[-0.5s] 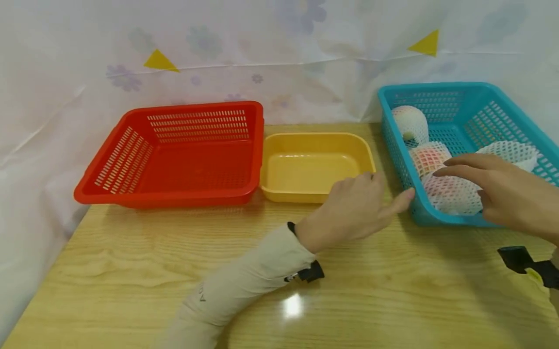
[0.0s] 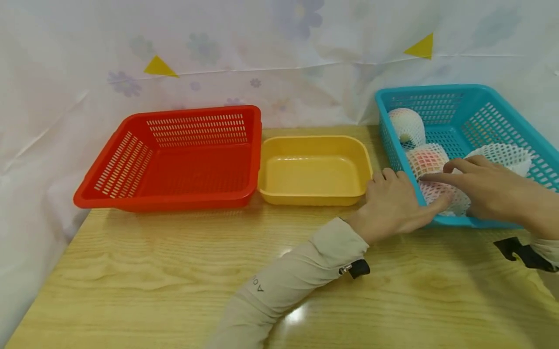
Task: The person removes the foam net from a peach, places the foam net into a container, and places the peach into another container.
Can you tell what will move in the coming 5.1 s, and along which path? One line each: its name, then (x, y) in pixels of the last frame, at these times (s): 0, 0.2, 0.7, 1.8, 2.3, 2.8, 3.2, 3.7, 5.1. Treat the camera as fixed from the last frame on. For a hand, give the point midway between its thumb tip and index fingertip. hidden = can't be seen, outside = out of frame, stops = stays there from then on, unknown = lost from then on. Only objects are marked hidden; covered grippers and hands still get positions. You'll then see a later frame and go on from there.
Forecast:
pink and cream peach: (448, 194) (444, 195) (441, 195) (443, 177) (450, 173) (450, 175) (396, 196) (345, 229) (316, 246)
white foam net: (449, 195) (445, 196) (440, 195) (439, 178) (444, 174) (439, 176) (385, 197) (336, 230) (322, 248)
left hand: (425, 194) (424, 197) (421, 201) (423, 200) (425, 203) (369, 196) (329, 206) (299, 239) (293, 248)
right hand: (452, 190) (439, 192) (435, 195) (442, 177) (455, 178) (440, 177) (396, 197) (346, 225) (339, 250)

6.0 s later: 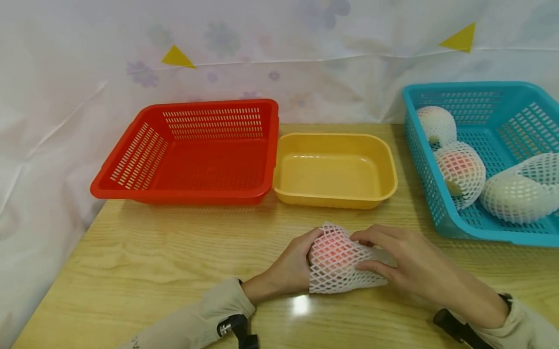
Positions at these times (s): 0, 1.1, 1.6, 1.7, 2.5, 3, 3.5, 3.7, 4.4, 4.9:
pink and cream peach: (333, 256) (329, 257) (327, 259) (325, 259) (322, 257) (314, 257) (305, 261) (301, 261) (291, 242) (270, 209)
white foam net: (344, 260) (346, 262) (347, 262) (349, 262) (351, 261) (353, 261) (356, 262) (358, 260) (361, 233) (353, 200)
left hand: (341, 260) (337, 261) (335, 260) (335, 259) (330, 254) (325, 254) (322, 260) (319, 259) (305, 240) (287, 205)
right hand: (354, 254) (360, 258) (365, 256) (366, 256) (369, 255) (371, 254) (374, 254) (376, 253) (379, 233) (379, 205)

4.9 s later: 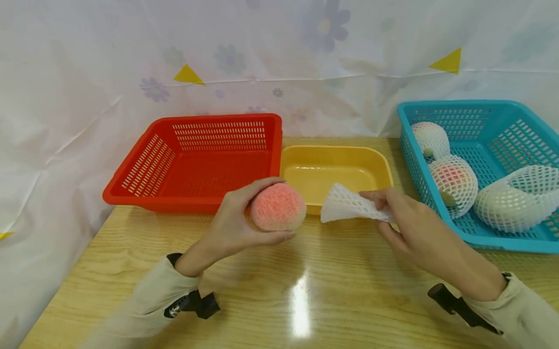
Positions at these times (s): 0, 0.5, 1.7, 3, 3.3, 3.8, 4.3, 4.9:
pink and cream peach: (278, 208) (249, 171) (238, 183) (225, 176) stops
white foam net: (353, 205) (342, 174) (320, 179) (329, 183) stops
left hand: (291, 209) (263, 170) (244, 188) (248, 164) (260, 158) (294, 152) (349, 150) (400, 173)
right hand: (377, 209) (363, 180) (335, 192) (335, 184) (337, 182) (336, 174) (376, 154) (482, 146)

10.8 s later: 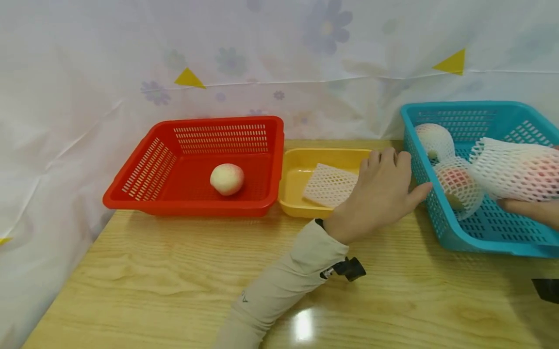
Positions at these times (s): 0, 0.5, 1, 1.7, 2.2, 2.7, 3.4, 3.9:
pink and cream peach: hidden (496, 181) (409, 224) (363, 261) (366, 254) (363, 248) (357, 253) (353, 252)
white foam net: hidden (475, 179) (396, 223) (351, 260) (353, 251) (358, 246) (354, 255) (355, 253)
left hand: (417, 184) (365, 193) (337, 226) (318, 263) (325, 257) (344, 242) (349, 255) (350, 254)

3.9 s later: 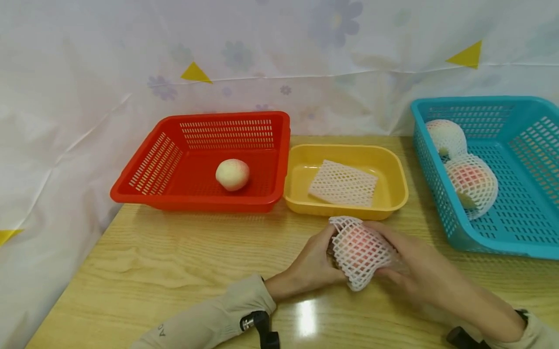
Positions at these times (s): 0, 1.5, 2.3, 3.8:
pink and cream peach: (359, 251) (354, 252) (350, 251) (343, 253)
white foam net: (361, 252) (370, 255) stops

